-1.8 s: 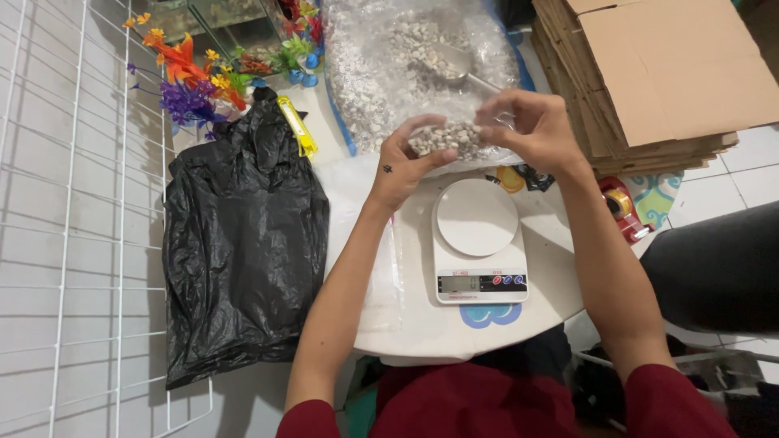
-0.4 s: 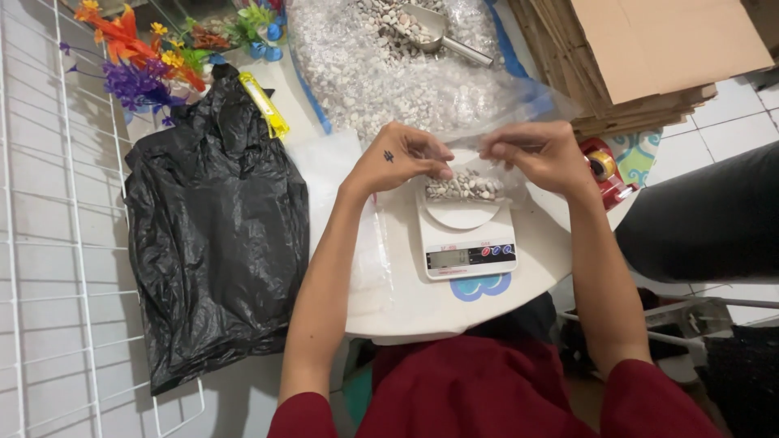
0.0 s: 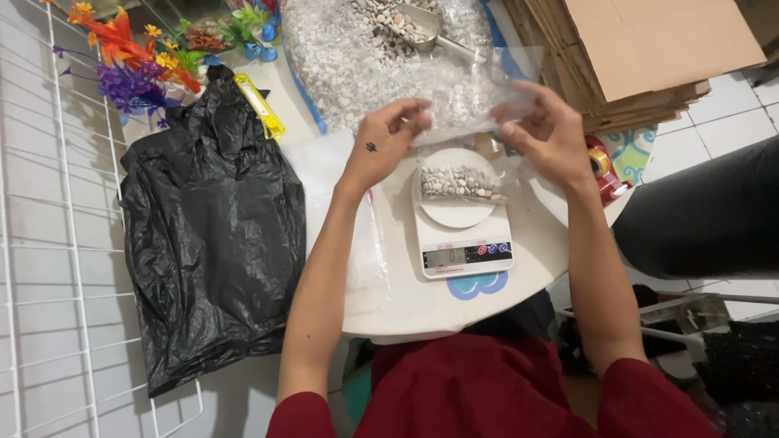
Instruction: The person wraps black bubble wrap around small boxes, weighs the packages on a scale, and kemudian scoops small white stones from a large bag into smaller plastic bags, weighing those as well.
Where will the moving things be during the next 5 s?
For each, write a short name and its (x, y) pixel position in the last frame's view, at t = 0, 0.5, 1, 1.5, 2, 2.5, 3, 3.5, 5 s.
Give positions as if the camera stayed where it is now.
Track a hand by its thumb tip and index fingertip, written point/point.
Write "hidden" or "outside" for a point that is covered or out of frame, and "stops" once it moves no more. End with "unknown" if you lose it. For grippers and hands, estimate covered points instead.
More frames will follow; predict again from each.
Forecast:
small clear plastic bag of stones: (463, 164) (463, 166) (463, 166) (463, 166) (462, 157) (452, 102) (399, 100) (332, 98) (320, 103)
metal scoop: (430, 32) (430, 32) (430, 32) (430, 32) (430, 32) (430, 32) (428, 27) (426, 24) outside
left hand: (435, 120)/(432, 106) (359, 77)/(380, 90) (357, 76)/(381, 95) (372, 78)/(387, 102) (438, 134)/(434, 125) (344, 91)/(415, 96) (362, 79)/(383, 109) (284, 89)/(317, 105) (265, 104)/(307, 107)
right hand: (497, 131)/(509, 81) (515, 101)/(535, 71) (518, 100)/(537, 70) (515, 102)/(532, 74) (513, 100)/(534, 65) (468, 31)/(467, 26) (421, 21)/(403, 17) (468, 40)/(468, 31) outside

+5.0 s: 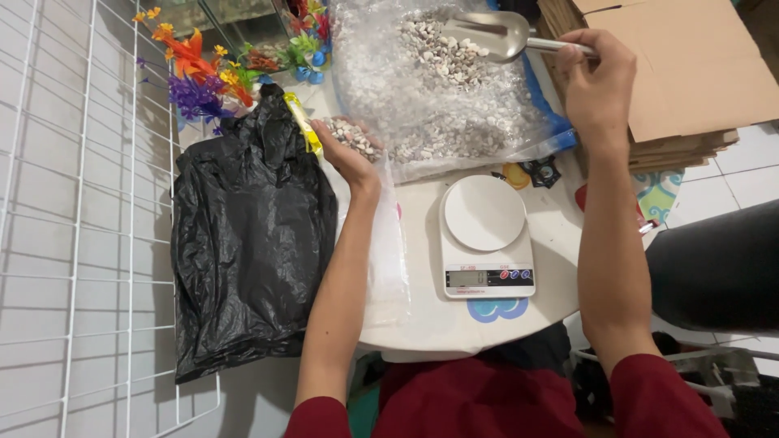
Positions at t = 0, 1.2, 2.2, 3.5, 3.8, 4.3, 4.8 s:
small clear plastic bag of stones: (362, 127) (368, 127) (340, 124) (467, 154) (482, 170) (487, 189) (487, 189)
metal scoop: (505, 36) (425, 86) (485, 44) (463, 71) stops
left hand: (312, 123)/(349, 129) (322, 126)/(320, 120) (298, 131)/(313, 110) (462, 143)/(468, 146) (465, 175)/(466, 163) (476, 198)/(472, 184) (450, 136)/(451, 131)
right hand: (567, 38)/(559, 43) (497, 60)/(488, 57) (538, 62)/(537, 55) (481, 154)/(488, 142) (500, 157)/(502, 148) (509, 195)/(519, 187) (505, 154)/(524, 122)

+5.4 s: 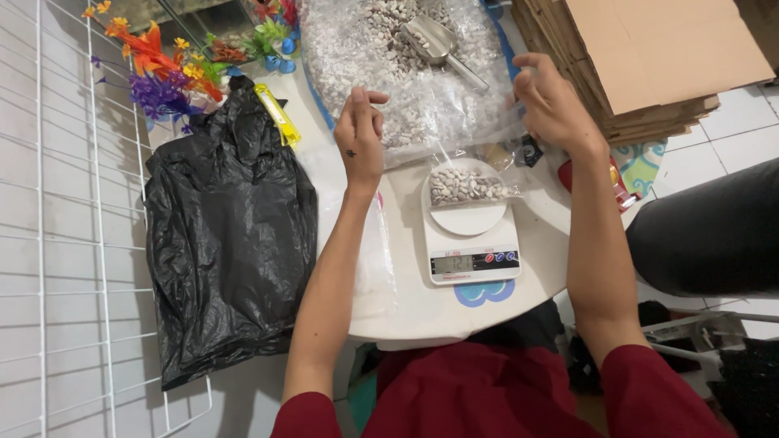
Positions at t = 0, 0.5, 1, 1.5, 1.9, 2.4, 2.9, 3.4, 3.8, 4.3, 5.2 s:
small clear plastic bag of stones: (470, 169) (470, 169) (470, 169) (468, 167) (460, 127) (397, 112) (348, 110) (334, 110) (333, 109) (343, 110) (364, 117)
metal scoop: (437, 46) (437, 46) (437, 46) (437, 46) (437, 46) (438, 41) (438, 37) (479, 3) (504, 35) (456, 71) (394, 82)
left hand: (357, 93)/(388, 105) (358, 94)/(390, 111) (362, 94)/(393, 113) (436, 133)/(433, 142) (382, 94)/(417, 117) (338, 85)/(378, 95) (295, 96)/(315, 80) (276, 105)/(317, 100) (275, 106)/(316, 98) (287, 100)/(327, 97) (315, 95)/(317, 89)
right hand: (522, 72)/(514, 62) (525, 70)/(515, 66) (525, 71)/(510, 70) (490, 107)/(493, 115) (483, 65)/(467, 79) (426, 49)/(418, 30) (488, 56)/(479, 58) outside (601, 10)/(591, 5) (535, 47)/(522, 37) (452, 76)/(448, 62)

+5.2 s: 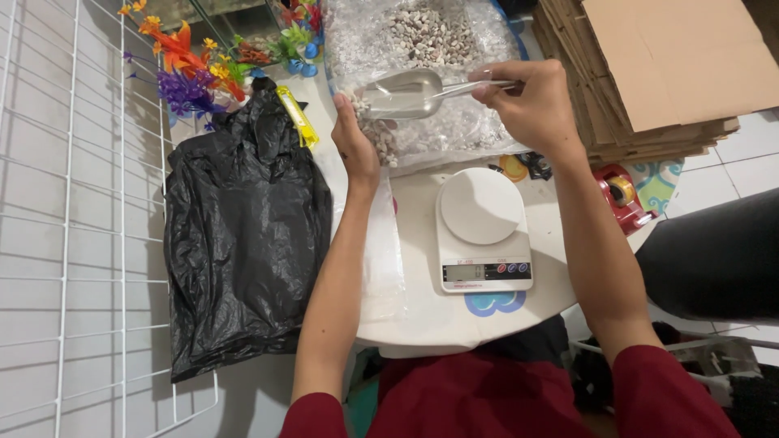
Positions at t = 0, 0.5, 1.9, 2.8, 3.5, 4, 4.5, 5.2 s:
small clear plastic bag of stones: (383, 125) (382, 125) (383, 126) (346, 116) (350, 118) (357, 117) (362, 118) (461, 127)
metal scoop: (416, 94) (428, 90) (434, 93) (492, 33) (474, 39) (455, 59) stops
left hand: (337, 102)/(338, 96) (332, 103)/(336, 95) (331, 99)/(372, 92) (294, 113)/(328, 99) (298, 112)/(334, 111) (303, 108)/(338, 101) (310, 104)/(349, 95) (430, 110)/(448, 111)
right hand: (475, 90)/(471, 76) (485, 83)/(484, 73) (487, 91)/(486, 86) (550, 46)/(546, 41) (514, 54)/(515, 38) unknown

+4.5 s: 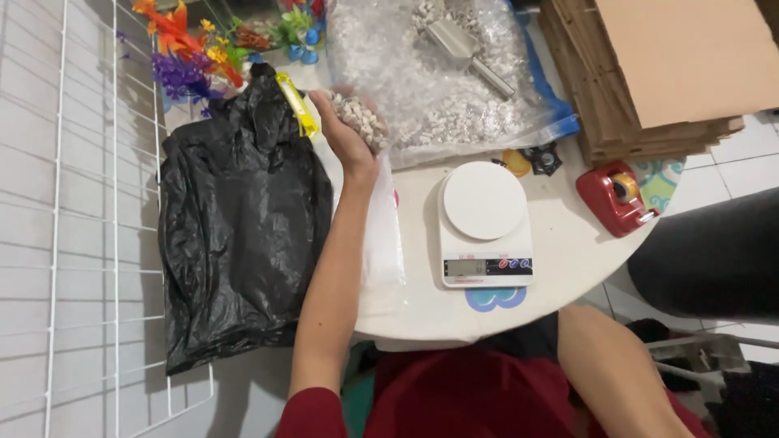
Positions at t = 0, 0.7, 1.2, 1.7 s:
small clear plastic bag of stones: (365, 109) (466, 123) (493, 188) (482, 189)
left hand: (312, 93)/(353, 86) (436, 104)/(453, 106) (459, 203)/(458, 191) (452, 147)/(444, 141)
right hand: (772, 330)/outside (481, 127)/(476, 130) (507, 163)/(507, 156) (537, 132)/(544, 103)

